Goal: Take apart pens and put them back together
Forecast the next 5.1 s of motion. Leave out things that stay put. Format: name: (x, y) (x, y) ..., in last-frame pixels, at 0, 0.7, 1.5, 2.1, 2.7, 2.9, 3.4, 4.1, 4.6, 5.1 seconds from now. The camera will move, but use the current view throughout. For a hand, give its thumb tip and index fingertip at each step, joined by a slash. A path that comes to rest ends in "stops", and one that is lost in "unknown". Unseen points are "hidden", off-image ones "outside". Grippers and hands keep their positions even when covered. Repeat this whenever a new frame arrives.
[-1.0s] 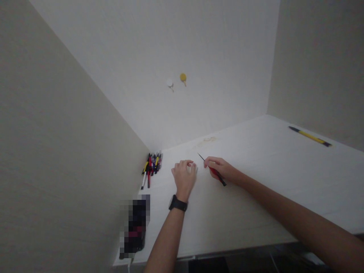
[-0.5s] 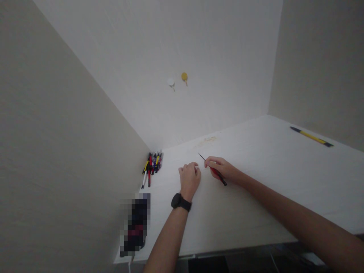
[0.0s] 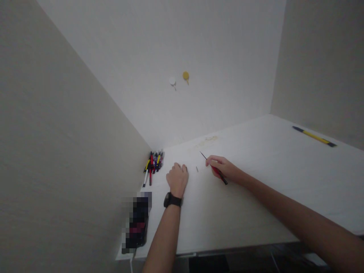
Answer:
red pen barrel: (216, 170) (215, 171) (215, 174) (216, 179) (218, 179) (219, 182) (218, 178) (202, 165) (197, 161) (190, 161)
thin ink refill: (204, 155) (203, 156) (200, 161) (191, 162) (201, 165) (204, 167) (204, 170) stops
black pen cap with clip: (224, 180) (223, 180) (225, 182) (226, 185) (227, 184) (224, 185) (224, 183) (215, 171) (208, 162) (212, 163)
left hand: (183, 165)/(181, 167) (190, 166)/(189, 167) (200, 163)/(203, 163) (187, 158)/(189, 160) (186, 158)/(187, 156) (186, 158)/(188, 158) (186, 159)/(190, 159) (202, 164)/(203, 164) (194, 160)/(194, 159) (187, 158)/(190, 164)
right hand: (208, 162)/(208, 167) (207, 162)/(207, 167) (206, 166)/(206, 172) (204, 171)/(205, 176) (206, 170)/(209, 175) (208, 170)/(210, 174) (206, 168)/(209, 173) (206, 165)/(207, 167) (208, 160)/(206, 162) (209, 164)/(209, 163)

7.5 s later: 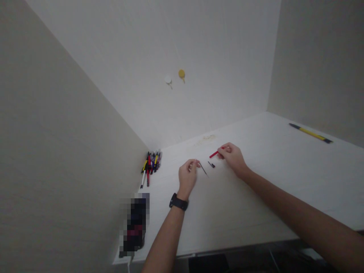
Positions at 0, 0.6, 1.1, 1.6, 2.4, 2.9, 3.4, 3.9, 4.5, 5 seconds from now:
red pen barrel: (217, 152) (220, 160) stops
left hand: (197, 161)/(200, 163) (194, 161)/(197, 163) (202, 165)/(204, 166) (187, 161)/(189, 159) (184, 170)/(181, 171) (173, 169)/(176, 169) (182, 170)/(183, 170) (176, 167)/(177, 166) (175, 170)/(173, 175) (175, 169)/(174, 175)
right hand: (218, 149)/(221, 150) (222, 164)/(220, 160) (205, 162)/(207, 164) (219, 152)/(220, 154) (229, 159)/(230, 160) (231, 150)/(235, 157) (232, 150)/(236, 156) (233, 150)/(236, 155) (234, 151)/(236, 156) (235, 153)/(238, 156)

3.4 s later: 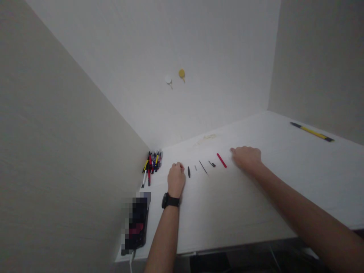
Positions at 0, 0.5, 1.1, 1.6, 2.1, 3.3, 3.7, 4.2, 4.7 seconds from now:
left hand: (182, 169)/(183, 169) (177, 167)/(178, 166) (175, 169)/(174, 174) (176, 169)/(174, 174) (176, 169)/(174, 174) (176, 169)/(174, 174) (176, 169)/(174, 174) (183, 167)/(181, 169) (182, 167)/(183, 167)
right hand: (233, 149)/(236, 155) (233, 150)/(236, 155) (234, 150)/(236, 155) (236, 152)/(238, 156) (236, 152)/(239, 156) (238, 153)/(239, 156) (239, 154)/(239, 156) (228, 152)/(233, 156) (233, 155)/(230, 155)

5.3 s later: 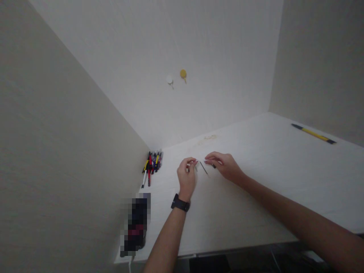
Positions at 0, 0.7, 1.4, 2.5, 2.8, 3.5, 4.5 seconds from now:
small white pen plunger: (197, 161) hidden hidden (202, 164) (197, 162) (187, 157) (187, 160)
left hand: (195, 161)/(196, 161) (196, 163)/(198, 163) (197, 164)/(199, 166) (199, 164)/(201, 165) (199, 163)/(200, 163) (188, 159)/(184, 156) (182, 157)/(179, 155)
right hand: (208, 161)/(206, 161) (208, 160)/(209, 162) (207, 163)/(208, 167) (206, 165)/(209, 173) (206, 166)/(209, 172) (214, 154)/(217, 160) (223, 158)/(226, 158)

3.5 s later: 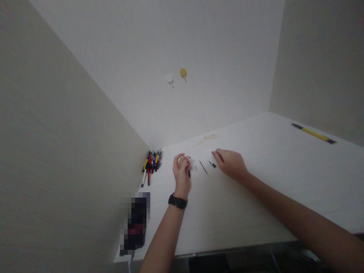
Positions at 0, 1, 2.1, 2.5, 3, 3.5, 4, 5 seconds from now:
red pen barrel: hidden (222, 159) (208, 164) (208, 165) (208, 165) (207, 164) (209, 158) (210, 157)
thin ink refill: (204, 168) (204, 168) (204, 168) (204, 168) (204, 168) (204, 168) (198, 163) (189, 156)
small white pen plunger: (186, 156) (186, 159) (195, 157) (196, 158) (197, 158) hidden hidden hidden
left hand: (187, 158)/(184, 155) (182, 157)/(178, 154) (196, 158)/(193, 156) (197, 159)/(194, 158) (196, 159)/(193, 157) (198, 160)/(199, 159) (209, 170)/(205, 170) (191, 159)/(193, 159)
right hand: (213, 153)/(217, 159) (222, 157)/(225, 157) (208, 162)/(208, 166) (207, 164)/(208, 167) (207, 164)/(207, 167) (207, 162)/(208, 166) (209, 157)/(209, 160) (209, 155)/(210, 159)

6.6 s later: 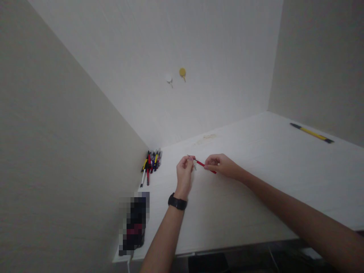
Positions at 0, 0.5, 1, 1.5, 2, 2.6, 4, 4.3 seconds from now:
red pen barrel: (206, 167) (208, 160) (209, 158) (209, 158) (208, 160) (207, 162) hidden (207, 164)
thin ink refill: (192, 158) (196, 152) (198, 148) (198, 149) (196, 153) (195, 156) hidden (195, 160)
small metal spring: (195, 168) (195, 168) (197, 167) (187, 156) hidden hidden (186, 158) (192, 159)
left hand: (193, 157)/(195, 159) (188, 157)/(192, 158) (195, 167)/(195, 168) (186, 157)/(186, 157) (178, 156)/(179, 159) (179, 156)/(178, 157) (184, 156)/(184, 157) (191, 156)/(191, 157)
right hand: (204, 168)/(207, 168) (208, 160)/(205, 160) (208, 157)/(206, 157) (209, 158)/(207, 158) (208, 160)/(206, 161) (207, 162)/(204, 162) unknown

